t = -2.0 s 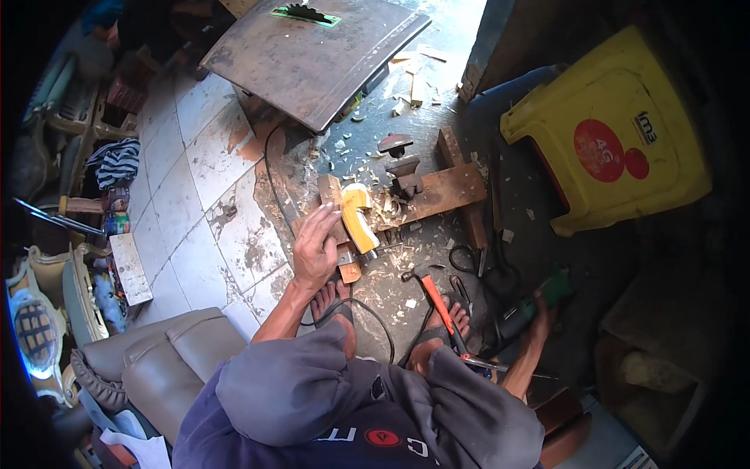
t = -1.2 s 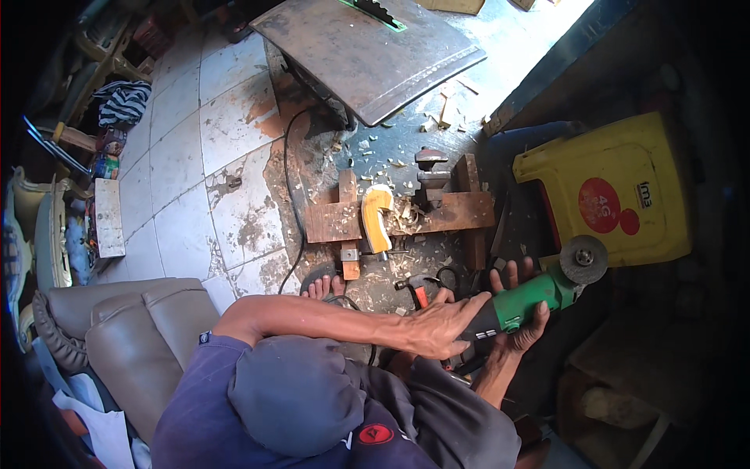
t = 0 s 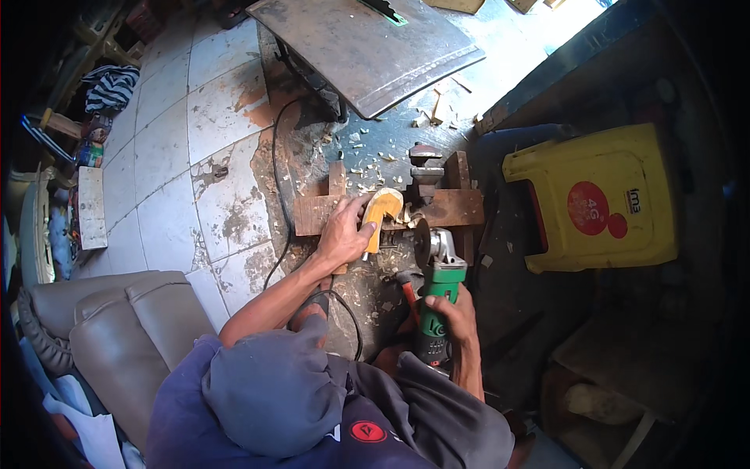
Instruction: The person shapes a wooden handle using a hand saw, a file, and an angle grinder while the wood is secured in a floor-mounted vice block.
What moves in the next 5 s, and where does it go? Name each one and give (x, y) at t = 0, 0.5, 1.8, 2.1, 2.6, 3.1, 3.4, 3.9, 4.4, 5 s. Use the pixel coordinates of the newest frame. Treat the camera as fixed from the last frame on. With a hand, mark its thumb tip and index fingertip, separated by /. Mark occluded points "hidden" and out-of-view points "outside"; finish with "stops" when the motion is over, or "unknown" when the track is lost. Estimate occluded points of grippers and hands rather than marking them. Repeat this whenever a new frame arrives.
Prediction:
green angle grinder: (441, 293) (425, 293) (419, 296) stops
right hand: (432, 299)/(431, 286) (416, 300)/(415, 288) (409, 301)/(408, 289) stops

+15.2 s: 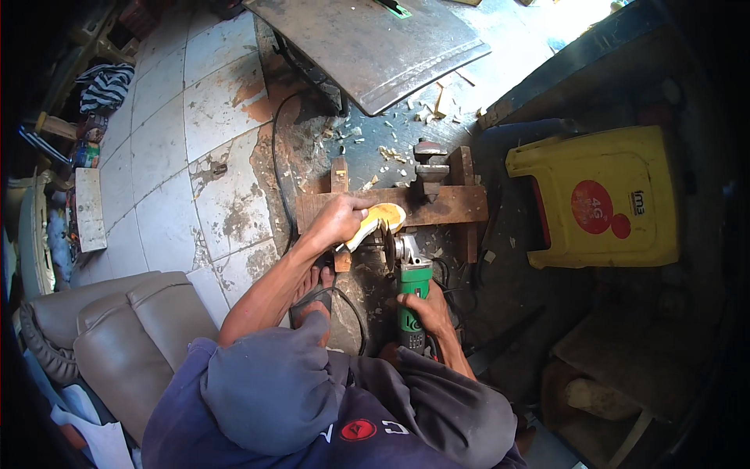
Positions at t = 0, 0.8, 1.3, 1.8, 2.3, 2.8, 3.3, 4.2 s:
curved yellow wooden handle: (373, 220) (366, 215) (363, 213) stops
green angle grinder: (412, 292) (430, 294) (481, 293) (504, 310) (509, 318) (500, 307) (495, 306) (504, 304)
left hand: (367, 212)/(373, 202) (360, 216)/(356, 199) (435, 347)/(469, 313) (445, 332)/(480, 325) (435, 342)/(469, 335) (439, 330)/(450, 302) (357, 229)/(351, 197) (355, 222)/(361, 208)
right hand: (402, 298)/(407, 284) (413, 302)/(412, 286) (486, 285)/(469, 275) (502, 295)/(490, 289) (503, 303)/(489, 294) (478, 294)/(473, 286) (485, 302)/(497, 291) (497, 307)/(508, 303)

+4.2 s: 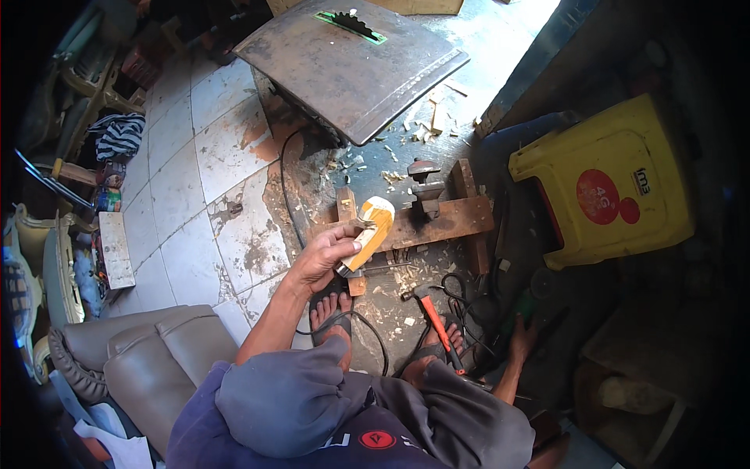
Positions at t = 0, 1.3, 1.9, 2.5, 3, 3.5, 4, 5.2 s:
curved yellow wooden handle: (369, 233) (370, 225) (382, 226) (382, 227) (385, 232) (383, 233) (369, 230) (372, 241)
long metal file with dark handle: (500, 234) (501, 231) (403, 199) (397, 201) (395, 202) (385, 217) (400, 205) (393, 217)
left hand: (361, 246)/(368, 233) (371, 237)/(364, 199) (379, 240)/(371, 214) (376, 242)/(371, 217) (377, 245)/(378, 221) (379, 244)/(375, 220) (369, 240)/(359, 221) (372, 250)/(366, 228)
right hand: (520, 315)/(532, 309) (491, 260)/(505, 259) (415, 264)/(424, 244) (404, 261)/(414, 242) (400, 260)/(411, 243) (392, 262)/(403, 253) (408, 258)/(411, 246) (401, 258)/(407, 258)

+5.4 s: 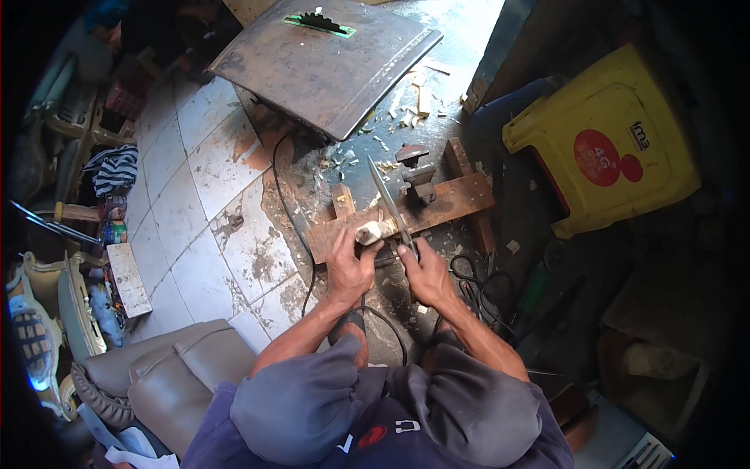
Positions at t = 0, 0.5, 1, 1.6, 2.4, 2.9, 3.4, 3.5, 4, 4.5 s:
curved yellow wooden handle: (369, 233) (351, 231) (347, 228) (337, 216) (344, 215) stops
long metal file with dark handle: (393, 212) (392, 226) (418, 233) (398, 246) (387, 248) (402, 231) (366, 224) (364, 219) (360, 212) (362, 210)
left hand: (375, 243)/(365, 222) (343, 220)/(342, 210) (339, 208)/(345, 203) (333, 215)/(325, 205) (349, 216)/(332, 211) (343, 222)/(329, 207) (354, 229)/(340, 212) (354, 230)/(340, 212) (358, 230)/(343, 218) (355, 224)/(338, 215)
right hand: (401, 251)/(407, 250) (414, 270)/(422, 260) (438, 273)/(447, 255) (422, 288)/(426, 267) (424, 299)/(419, 272) (431, 287)/(430, 261) (386, 257)/(390, 245) (388, 256)/(391, 248) (381, 254)/(389, 244) (379, 249)/(387, 244)

